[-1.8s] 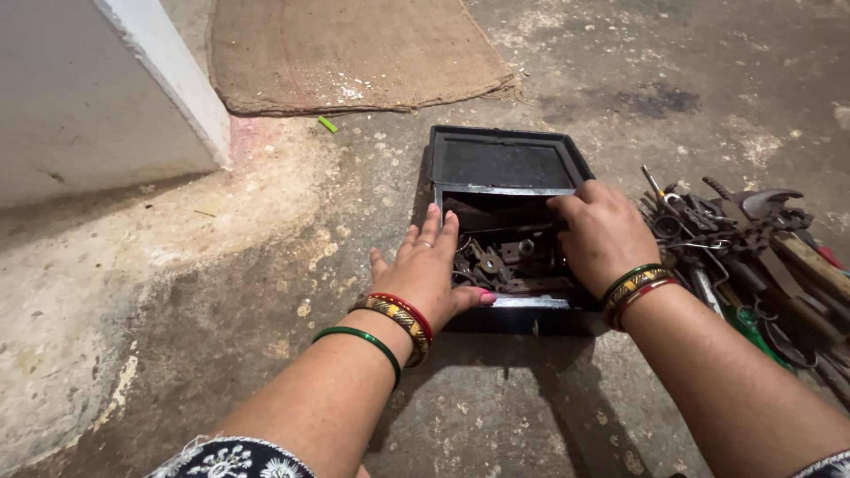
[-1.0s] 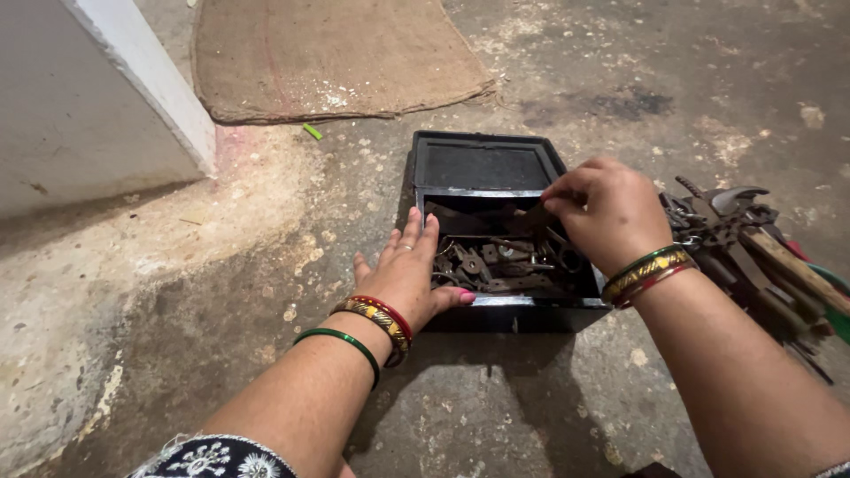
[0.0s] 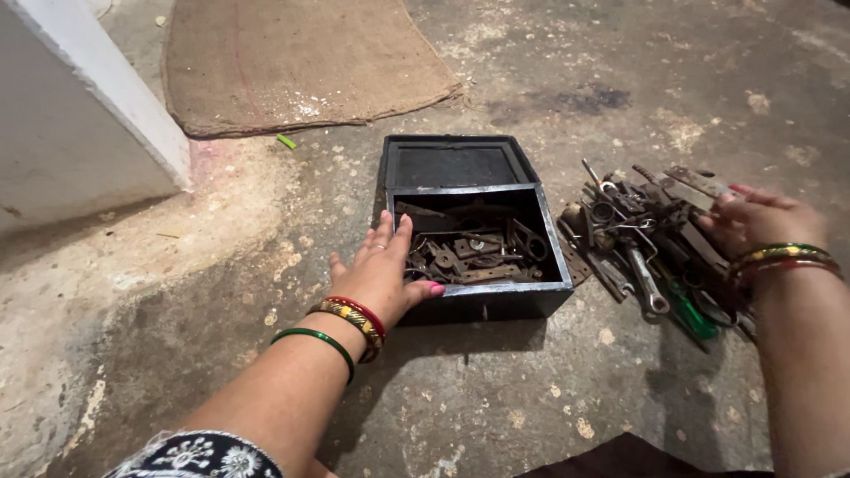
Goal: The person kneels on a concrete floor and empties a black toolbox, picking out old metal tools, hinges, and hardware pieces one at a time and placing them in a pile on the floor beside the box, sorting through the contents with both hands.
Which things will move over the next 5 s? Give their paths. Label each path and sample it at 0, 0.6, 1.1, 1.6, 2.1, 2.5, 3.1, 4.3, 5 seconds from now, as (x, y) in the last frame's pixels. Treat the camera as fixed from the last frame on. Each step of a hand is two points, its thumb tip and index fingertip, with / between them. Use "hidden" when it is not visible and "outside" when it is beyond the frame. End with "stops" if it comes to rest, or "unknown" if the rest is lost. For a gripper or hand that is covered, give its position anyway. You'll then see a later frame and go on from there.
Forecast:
long shiny metal hinge plate: (696, 187) (668, 189) (652, 193) stops
rusty hinge with screw holes: (490, 274) (490, 274) (490, 274) (490, 274) (479, 280) (478, 279) (481, 273) (580, 187) (676, 193)
right hand: (728, 198)/(731, 187) (679, 212)/(694, 192) (652, 156)/(667, 129) (481, 273)/(478, 257) (487, 282)/(482, 266) (489, 271)/(483, 263) (493, 270)/(485, 260) (596, 192)/(591, 174) (683, 196)/(678, 180)

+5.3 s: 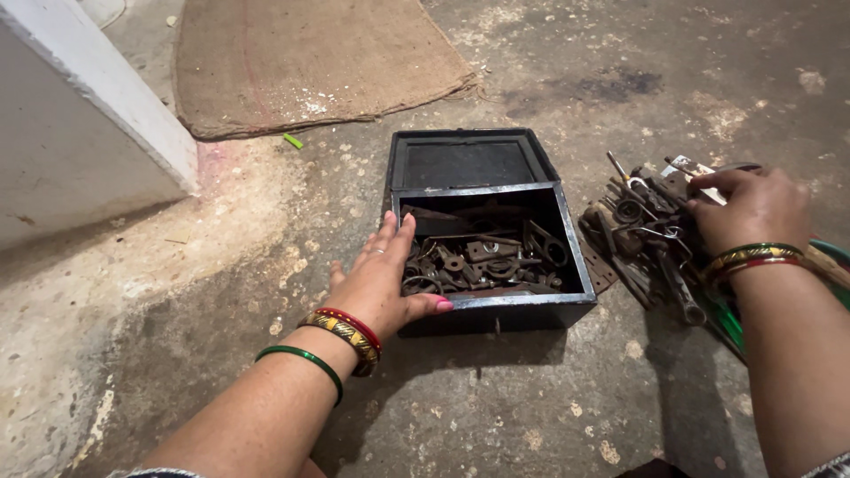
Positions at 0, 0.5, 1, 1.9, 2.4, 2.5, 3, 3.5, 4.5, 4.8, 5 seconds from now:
rusty hinge with screw holes: (691, 194) (679, 202) (656, 218) stops
right hand: (690, 208)/(701, 185) (661, 168)/(670, 146) (473, 269)/(460, 246) (492, 252)/(478, 208) (493, 248)/(485, 201) (494, 253)/(486, 204) (494, 250)/(490, 216) (487, 236)/(495, 235) (494, 247)/(492, 239) (506, 236)/(492, 229) (509, 228)/(492, 217)

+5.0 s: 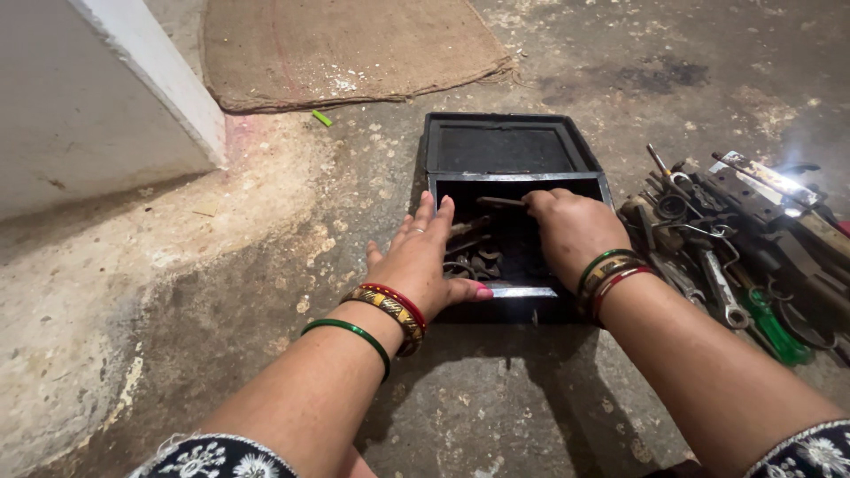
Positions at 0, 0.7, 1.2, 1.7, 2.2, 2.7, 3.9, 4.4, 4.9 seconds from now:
dark flat plate with large holes: (510, 215) (719, 150) (722, 208) (719, 211) (706, 212) (657, 286) stops
silver door bolt latch: hidden hidden hidden hidden hidden hidden (511, 220) (728, 198) (674, 227)
left hand: (486, 302)/(443, 198) (484, 292)/(443, 196) (483, 295)/(442, 197) (484, 294)/(443, 198) (482, 294)/(441, 199) (486, 296)/(443, 196) (481, 298)/(440, 199) (484, 281)/(444, 208) (485, 282)/(442, 204)
right hand: (550, 214)/(532, 201) (752, 146)/(748, 136) (752, 205)/(760, 197) (719, 223)/(766, 202) (707, 230)/(750, 197) (493, 237)/(484, 207) (534, 208)/(538, 195) (786, 195)/(781, 169) (712, 241)/(719, 221)

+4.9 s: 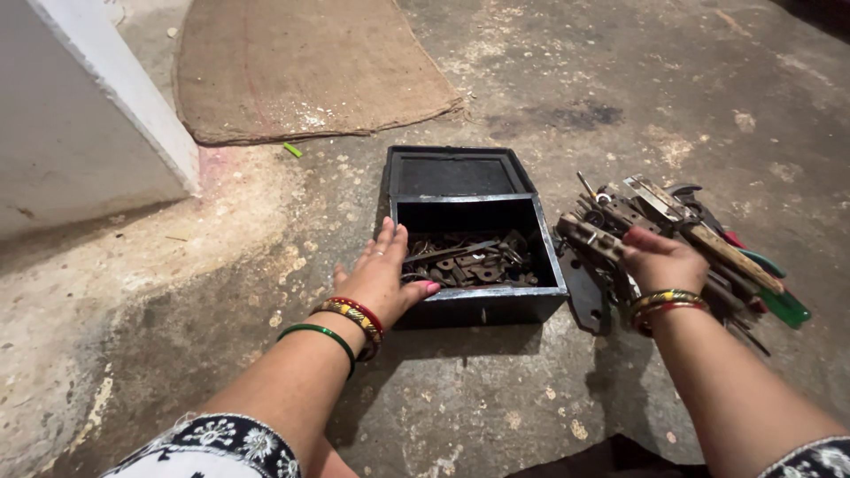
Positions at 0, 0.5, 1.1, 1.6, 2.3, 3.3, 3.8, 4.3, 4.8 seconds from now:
silver door bolt latch: (594, 239) (591, 250) (584, 252) (575, 255) stops
flat bluish metal blade: hidden hidden hidden hidden (423, 238) (613, 219) (601, 242) (595, 246) (595, 246)
right hand: (627, 249)/(631, 233) (608, 271)/(616, 259) (545, 220)/(546, 205) (443, 271)/(438, 257) (456, 260)/(443, 252) (649, 224)/(645, 212) (624, 235)/(628, 224) (469, 247)/(464, 231) (473, 260)/(462, 239)

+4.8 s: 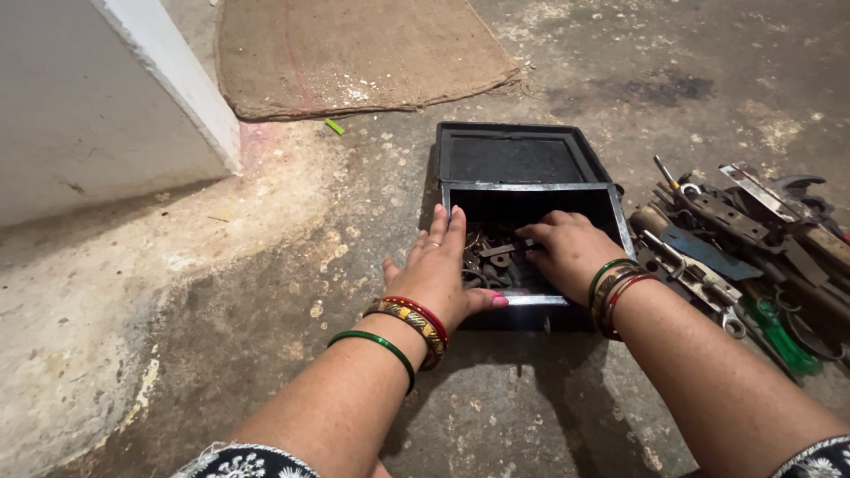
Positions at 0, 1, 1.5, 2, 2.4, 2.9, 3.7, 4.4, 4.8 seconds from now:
narrow rusty metal strip: (505, 248) (512, 210) (703, 205) (691, 222) hidden hidden hidden hidden hidden
silver metal hasp: hidden hidden hidden hidden hidden (559, 240) (706, 207) (711, 232) hidden
right hand: (535, 256)/(523, 232) (545, 223)/(544, 218) (731, 230)/(733, 216) (709, 231)/(717, 220) (570, 227)/(567, 213) (578, 222)/(565, 214) (748, 205)/(747, 194) (710, 240)/(719, 226) (579, 210)/(577, 195)

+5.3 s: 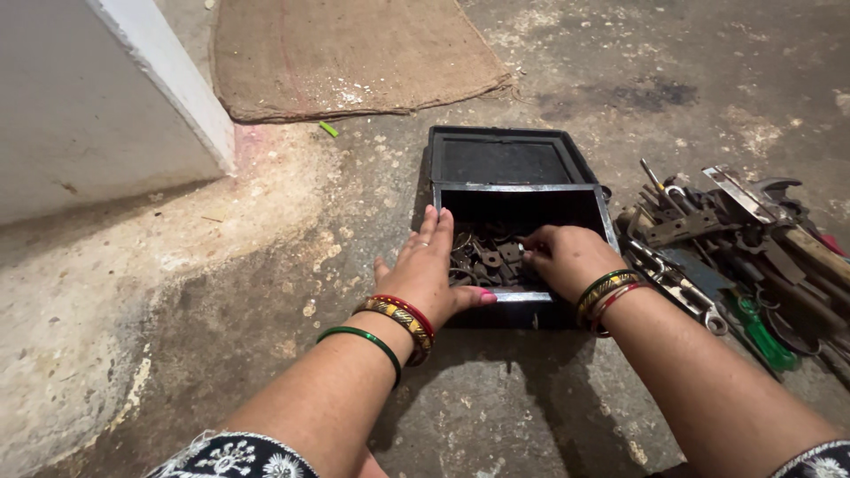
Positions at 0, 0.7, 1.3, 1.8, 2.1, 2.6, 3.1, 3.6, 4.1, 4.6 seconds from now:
bent metal rod: (523, 242) (531, 232) (689, 213) (671, 240) (676, 249) (676, 249) (676, 249) hidden hidden hidden
small thin metal piece: hidden hidden hidden hidden hidden hidden hidden hidden (569, 254) (762, 209)
right hand: (526, 255)/(531, 244) (555, 212)/(543, 211) (731, 214)/(726, 205) (702, 258)/(708, 243) (702, 248)/(715, 231) (564, 269)/(578, 253) (557, 277)/(584, 272) (600, 266)/(596, 267) (580, 247)/(570, 238) (724, 218)/(736, 209)

